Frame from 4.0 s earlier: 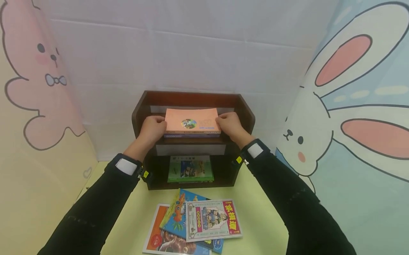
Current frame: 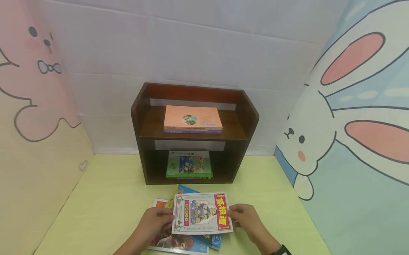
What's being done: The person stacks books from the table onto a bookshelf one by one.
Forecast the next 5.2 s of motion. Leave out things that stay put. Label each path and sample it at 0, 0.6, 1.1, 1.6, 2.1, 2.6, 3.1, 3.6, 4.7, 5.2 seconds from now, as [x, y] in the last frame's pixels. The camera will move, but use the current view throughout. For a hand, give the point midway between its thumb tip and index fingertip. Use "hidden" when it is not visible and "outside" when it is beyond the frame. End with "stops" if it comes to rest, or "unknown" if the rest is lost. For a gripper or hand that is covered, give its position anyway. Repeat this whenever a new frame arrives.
white book with red and yellow title: [202, 212] [193, 177] [191, 161] stops
blue book with cartoon rabbit: [185, 190] [185, 190] [185, 190] [185, 190] [185, 190] [185, 190] [185, 190] [185, 190] [196, 220] [196, 219]
left hand: [174, 215] [167, 179] [167, 162] [167, 160] [167, 162] [167, 163] [168, 177] [160, 206] [167, 219] [165, 216]
right hand: [226, 210] [216, 176] [211, 160] [211, 158] [209, 161] [208, 162] [213, 172] unknown

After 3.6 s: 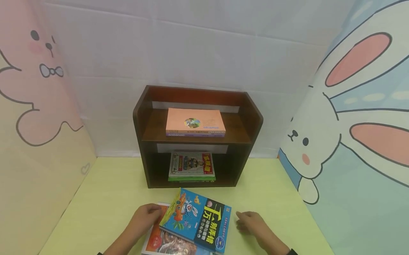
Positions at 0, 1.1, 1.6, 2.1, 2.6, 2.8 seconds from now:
blue book with cartoon rabbit: [196, 218] [199, 224] [199, 222] [199, 210] [199, 181] [197, 161]
left hand: [163, 210] [170, 223] [168, 220] [164, 210] [154, 182] [153, 165]

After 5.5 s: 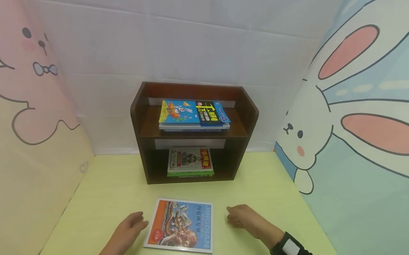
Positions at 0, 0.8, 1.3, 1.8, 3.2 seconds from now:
book with octopus cover: [181, 224] [187, 226] [189, 226] [191, 211] [193, 164]

